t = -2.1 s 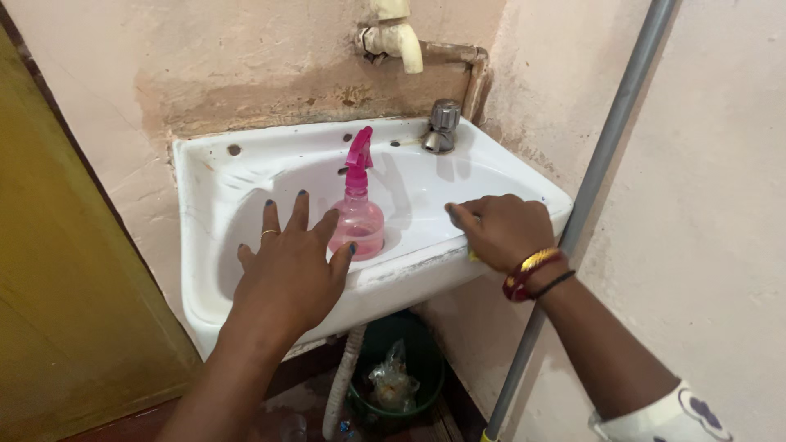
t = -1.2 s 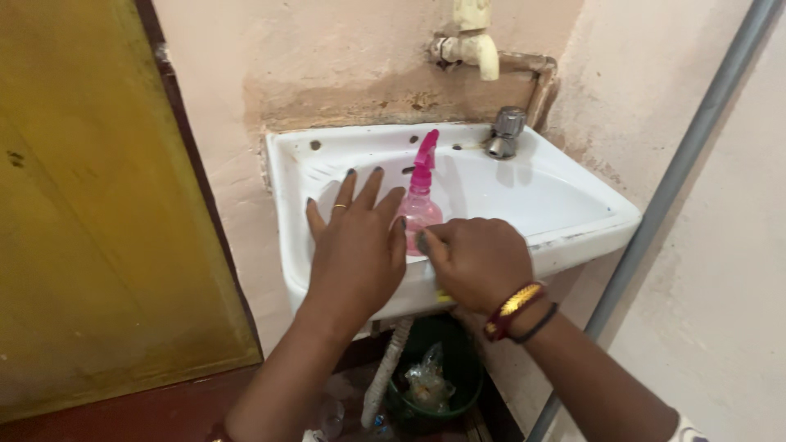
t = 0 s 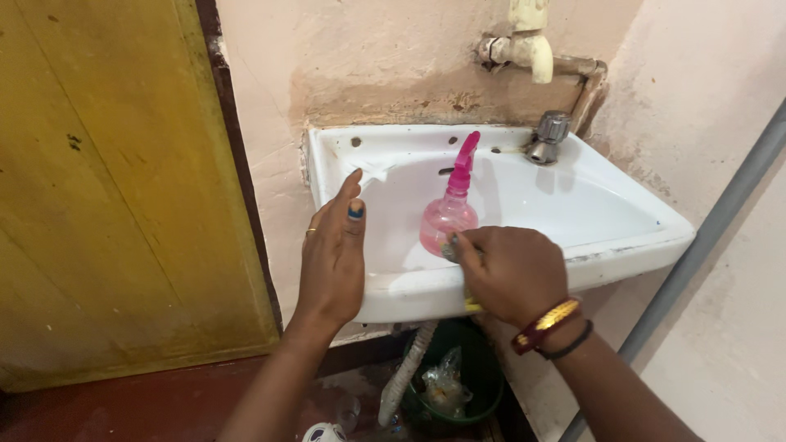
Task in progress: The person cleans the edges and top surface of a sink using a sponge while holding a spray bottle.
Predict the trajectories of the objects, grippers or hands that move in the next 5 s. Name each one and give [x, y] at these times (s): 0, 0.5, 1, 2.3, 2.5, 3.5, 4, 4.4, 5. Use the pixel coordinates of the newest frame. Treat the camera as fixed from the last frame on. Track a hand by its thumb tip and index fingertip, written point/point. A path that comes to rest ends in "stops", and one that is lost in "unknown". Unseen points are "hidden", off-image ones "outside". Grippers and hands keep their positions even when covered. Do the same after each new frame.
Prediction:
green and yellow scrub sponge: [469, 282] [415, 285] [467, 274] [456, 288] [475, 274] [448, 274] [416, 292] [450, 287] [407, 288]
left hand: [354, 204]/[357, 173] [320, 206]/[358, 171] [346, 214]/[361, 181] [340, 211]/[363, 188] [332, 213]/[358, 188] [327, 203]/[355, 184] [329, 207]/[355, 186] [333, 205]/[357, 185] [347, 208]/[357, 184]
right hand: [454, 236]/[455, 249] [350, 250]/[376, 282] [451, 227]/[473, 264] [437, 227]/[459, 261] [367, 247]/[388, 258] [378, 239]/[415, 274] [390, 240]/[417, 278] [425, 233]/[457, 270] [375, 244]/[402, 278]

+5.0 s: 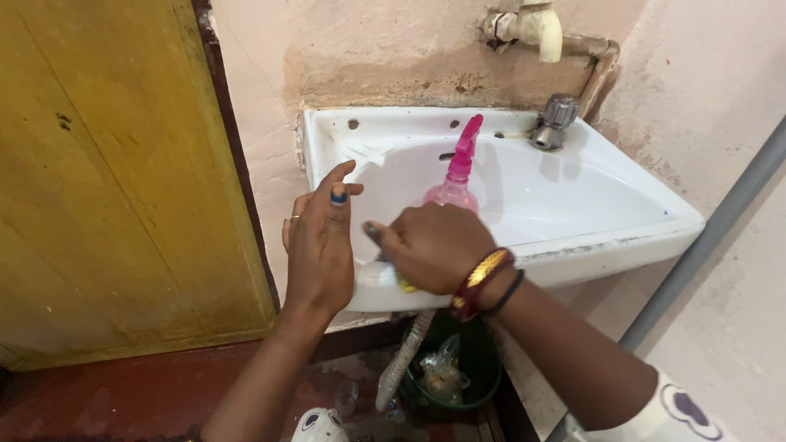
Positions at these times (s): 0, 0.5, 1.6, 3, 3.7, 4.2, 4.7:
green and yellow scrub sponge: [403, 275] [500, 251] [537, 237] [595, 261] [555, 259] [543, 264] [432, 266]
left hand: [340, 190]/[352, 166] [360, 193]/[346, 170] [415, 221]/[381, 163] [412, 258]/[417, 201] [413, 257]/[415, 200] [360, 250]/[357, 185] [355, 255]/[357, 187]
right hand: [371, 229]/[399, 265] [487, 209]/[515, 249] [508, 250]/[519, 198] [551, 280]/[620, 248] [505, 286]/[559, 242] [502, 292]/[533, 244] [394, 318]/[400, 269]

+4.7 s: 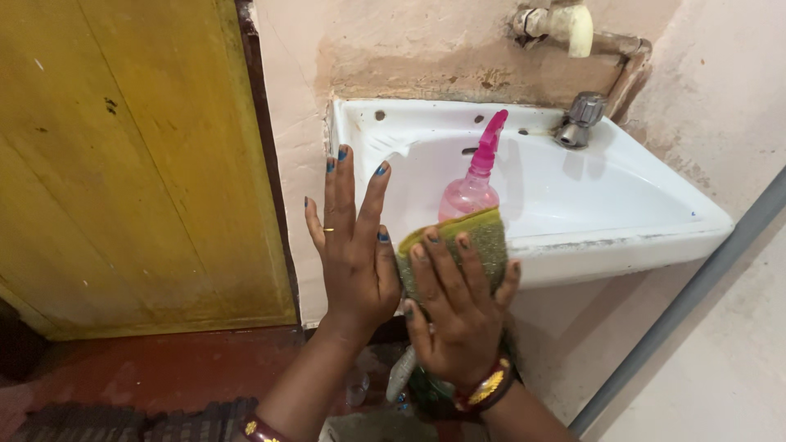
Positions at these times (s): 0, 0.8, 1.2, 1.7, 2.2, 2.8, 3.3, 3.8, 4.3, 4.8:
green and yellow scrub sponge: [452, 252] [396, 228] [374, 163] [391, 176] [382, 142] [376, 151] [360, 175] [356, 168] [352, 143] [354, 140]
left hand: [378, 236]/[383, 170] [316, 200]/[310, 157] [340, 175]/[342, 136] [390, 196]/[374, 153] [401, 160]/[401, 142] [401, 168]/[392, 152] [374, 187]/[366, 164] [367, 187]/[357, 166] [370, 156]/[362, 140] [359, 148]/[344, 134]
right hand: [412, 300]/[421, 252] [357, 237]/[349, 185] [360, 156]/[356, 130] [389, 169]/[376, 148] [369, 183]/[380, 145] [359, 188]/[383, 160] [345, 200]/[372, 158] [340, 205]/[367, 164] stops

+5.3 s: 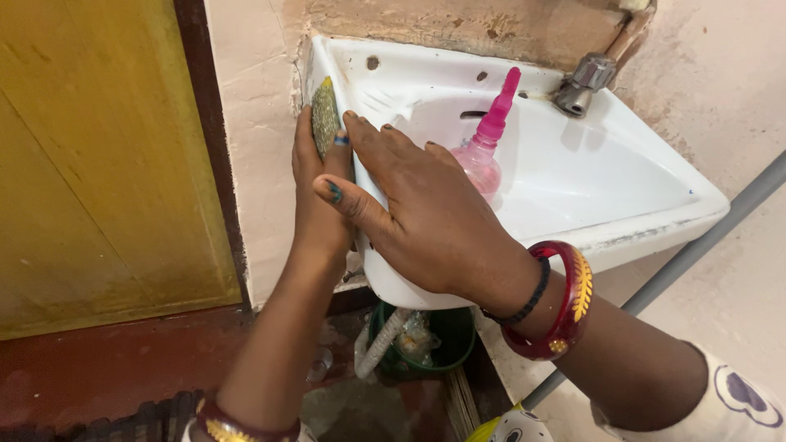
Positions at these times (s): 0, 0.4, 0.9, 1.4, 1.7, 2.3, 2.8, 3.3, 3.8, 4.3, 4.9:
green and yellow scrub sponge: [324, 120] [320, 124] [320, 127] [316, 120] [320, 136] [324, 126] [318, 95] [313, 79] [323, 88] [328, 95] [329, 104]
left hand: [338, 132]/[307, 108] [345, 129]/[301, 113] [340, 127]/[303, 112] [338, 111]/[299, 107] [336, 143]/[304, 125] [357, 143]/[318, 108] [351, 97]/[297, 77] [351, 91]/[292, 59] [359, 107]/[297, 67] [364, 109]/[300, 76] [366, 118]/[302, 88]
right hand: [323, 189]/[355, 109] [324, 187]/[368, 84] [329, 189]/[353, 117] [323, 190]/[349, 126] [322, 187]/[348, 129] [324, 185]/[358, 114] [327, 187]/[358, 110] [326, 188]/[362, 103] stops

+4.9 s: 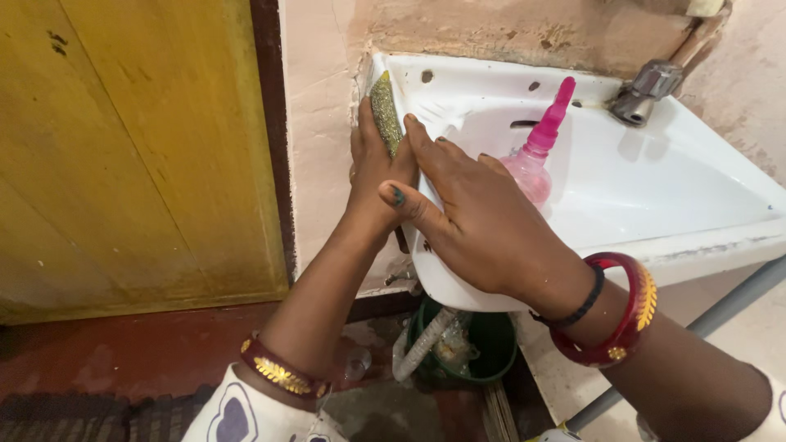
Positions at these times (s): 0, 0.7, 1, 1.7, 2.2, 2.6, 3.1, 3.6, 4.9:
green and yellow scrub sponge: [384, 114] [378, 102] [367, 70] [370, 68] [374, 70] [377, 88] [371, 76] stops
left hand: [419, 128]/[360, 99] [409, 116]/[354, 86] [397, 87]/[345, 60] [399, 89]/[346, 56] [404, 97]/[353, 46] [407, 117]/[362, 78] [401, 103]/[351, 65] [397, 95]/[348, 49] [402, 100]/[350, 50]

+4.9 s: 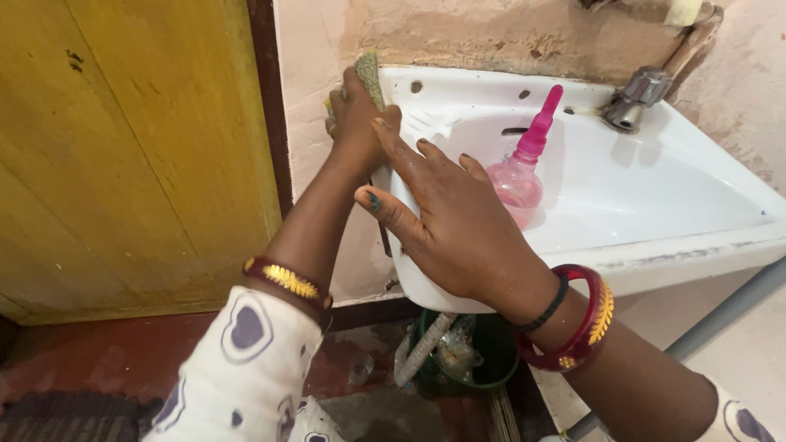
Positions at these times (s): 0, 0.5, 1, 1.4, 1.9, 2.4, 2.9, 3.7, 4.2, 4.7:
green and yellow scrub sponge: [366, 82] [367, 94] [364, 85] [364, 85] [367, 98] [355, 91] [346, 88] [343, 93] [342, 104] [343, 104]
left hand: [396, 109]/[346, 62] [398, 122]/[344, 84] [394, 110]/[344, 74] [398, 105]/[342, 64] [408, 125]/[354, 76] [405, 113]/[371, 68] [401, 116]/[373, 59] [410, 132]/[378, 70] [427, 148]/[390, 87] [425, 149]/[397, 92]
right hand: [365, 201]/[387, 121] [363, 201]/[388, 118] [364, 194]/[390, 110] [366, 188]/[398, 96] [370, 182]/[404, 92] [374, 177]/[409, 95] [377, 174]/[411, 92] [385, 161]/[420, 92] [390, 153]/[420, 83] [393, 147]/[424, 83]

